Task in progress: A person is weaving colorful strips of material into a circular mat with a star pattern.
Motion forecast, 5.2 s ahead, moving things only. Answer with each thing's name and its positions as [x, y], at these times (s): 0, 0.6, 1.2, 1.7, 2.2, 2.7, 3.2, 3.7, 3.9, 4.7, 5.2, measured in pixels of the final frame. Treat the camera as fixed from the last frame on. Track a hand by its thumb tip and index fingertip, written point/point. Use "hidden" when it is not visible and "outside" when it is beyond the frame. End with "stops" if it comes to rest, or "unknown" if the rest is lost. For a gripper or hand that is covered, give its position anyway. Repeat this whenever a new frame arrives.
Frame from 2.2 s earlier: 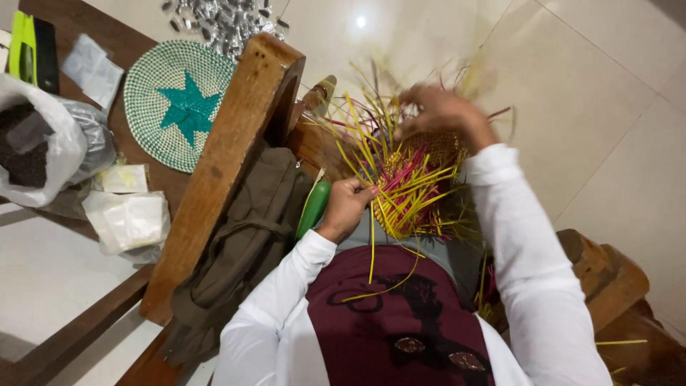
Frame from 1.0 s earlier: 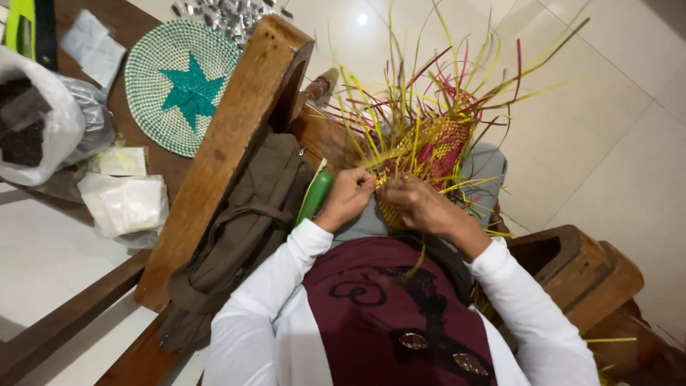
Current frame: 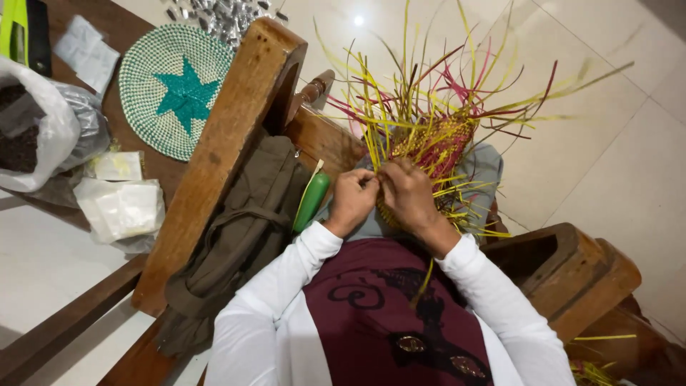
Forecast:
right hand: [381, 175]/[382, 173] [391, 179]/[384, 172] [386, 195]/[382, 187] [382, 176]/[380, 170] [396, 199]/[399, 199] [399, 180]/[392, 185] [406, 236]/[393, 203] [392, 194]/[379, 192] [393, 186]/[382, 185] [367, 161]/[364, 158] [395, 196]/[388, 187]

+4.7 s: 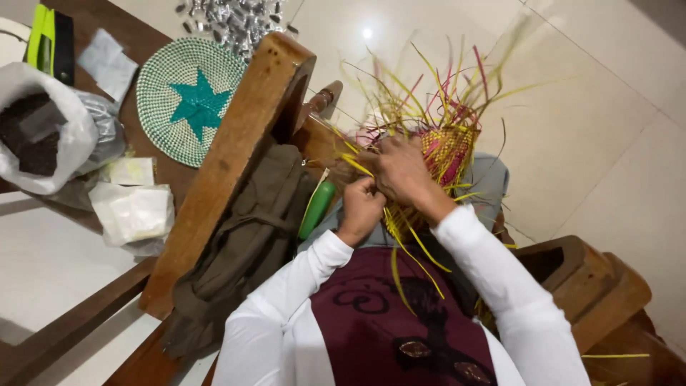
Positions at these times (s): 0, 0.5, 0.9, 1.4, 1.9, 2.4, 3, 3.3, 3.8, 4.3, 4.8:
right hand: [373, 170]/[370, 166] [399, 204]/[393, 195] [388, 187]/[386, 176] [352, 221]/[342, 221] [386, 193]/[378, 190] [379, 201]/[384, 191] [410, 170]/[412, 175] [381, 183]/[381, 179] [462, 146]/[477, 131] [391, 195]/[381, 173] [398, 181]/[392, 187]

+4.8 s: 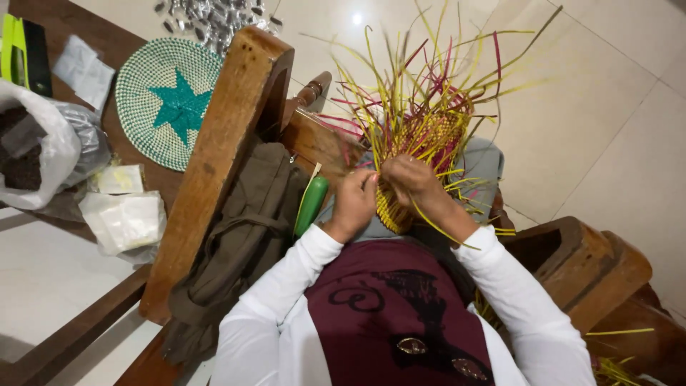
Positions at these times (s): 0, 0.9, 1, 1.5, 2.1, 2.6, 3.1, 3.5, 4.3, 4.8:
right hand: [387, 173]/[382, 179] [382, 166]/[375, 169] [384, 159]/[385, 163] [379, 180]/[386, 184] [373, 153]/[370, 151] [379, 181]/[374, 180] [388, 201]/[391, 199] [368, 166]/[365, 169] [395, 192]/[386, 187] [390, 180]/[392, 176]

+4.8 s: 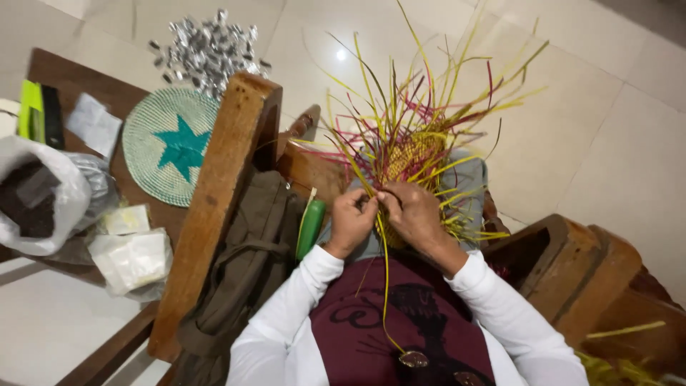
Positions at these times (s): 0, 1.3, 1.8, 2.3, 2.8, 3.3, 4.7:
left hand: [374, 198]/[375, 200] [364, 195]/[369, 195] [364, 188]/[363, 199] [360, 194]/[365, 201] [357, 191]/[359, 194] [368, 193]/[372, 194] [366, 191]/[370, 193]
right hand: [379, 195]/[381, 191] [377, 193]/[366, 189] [375, 211]/[367, 207] [394, 237]/[363, 217] [358, 200]/[359, 193] [391, 178]/[396, 186] [382, 207]/[370, 185]

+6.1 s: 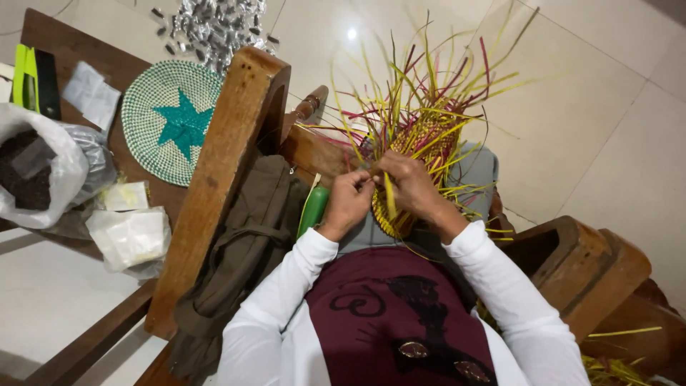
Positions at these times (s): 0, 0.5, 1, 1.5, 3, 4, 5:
left hand: [374, 181]/[377, 183] [374, 176]/[377, 180] [374, 176]/[373, 180] [375, 172]/[377, 179] [374, 178]/[373, 183] [368, 168]/[367, 180] [372, 178]/[379, 180]
right hand: [373, 180]/[376, 177] [384, 191]/[381, 194] [387, 179]/[384, 175] [385, 189]/[387, 186] [378, 166]/[378, 167] [375, 188]/[376, 186] [374, 169]/[379, 165]

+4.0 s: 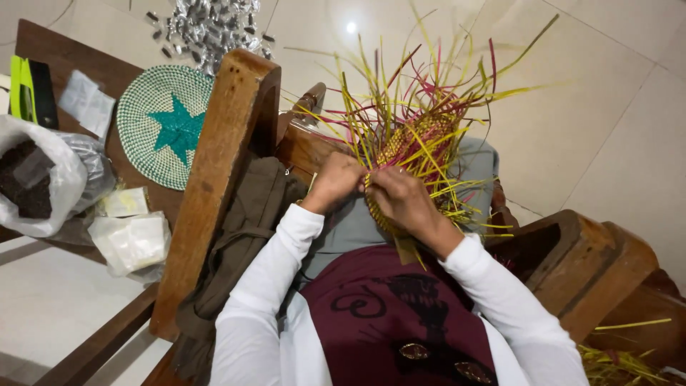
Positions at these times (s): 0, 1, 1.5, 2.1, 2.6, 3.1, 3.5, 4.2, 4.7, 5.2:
left hand: [365, 167]/[365, 179] [368, 178]/[375, 180] [368, 178]/[375, 181] [371, 178]/[374, 180] [368, 174]/[375, 177] [373, 171]/[373, 181] [372, 175]/[380, 176] [375, 171]/[374, 180] [367, 191]/[370, 196] [378, 187]/[375, 192]
right hand: [371, 188]/[372, 186] [369, 169]/[374, 165] [383, 185]/[380, 174] [375, 163]/[367, 163] [373, 163]/[373, 162] [378, 180]/[383, 175] [382, 171]/[385, 167] [383, 222]/[376, 214] [369, 189]/[374, 178] [411, 171]/[420, 172]

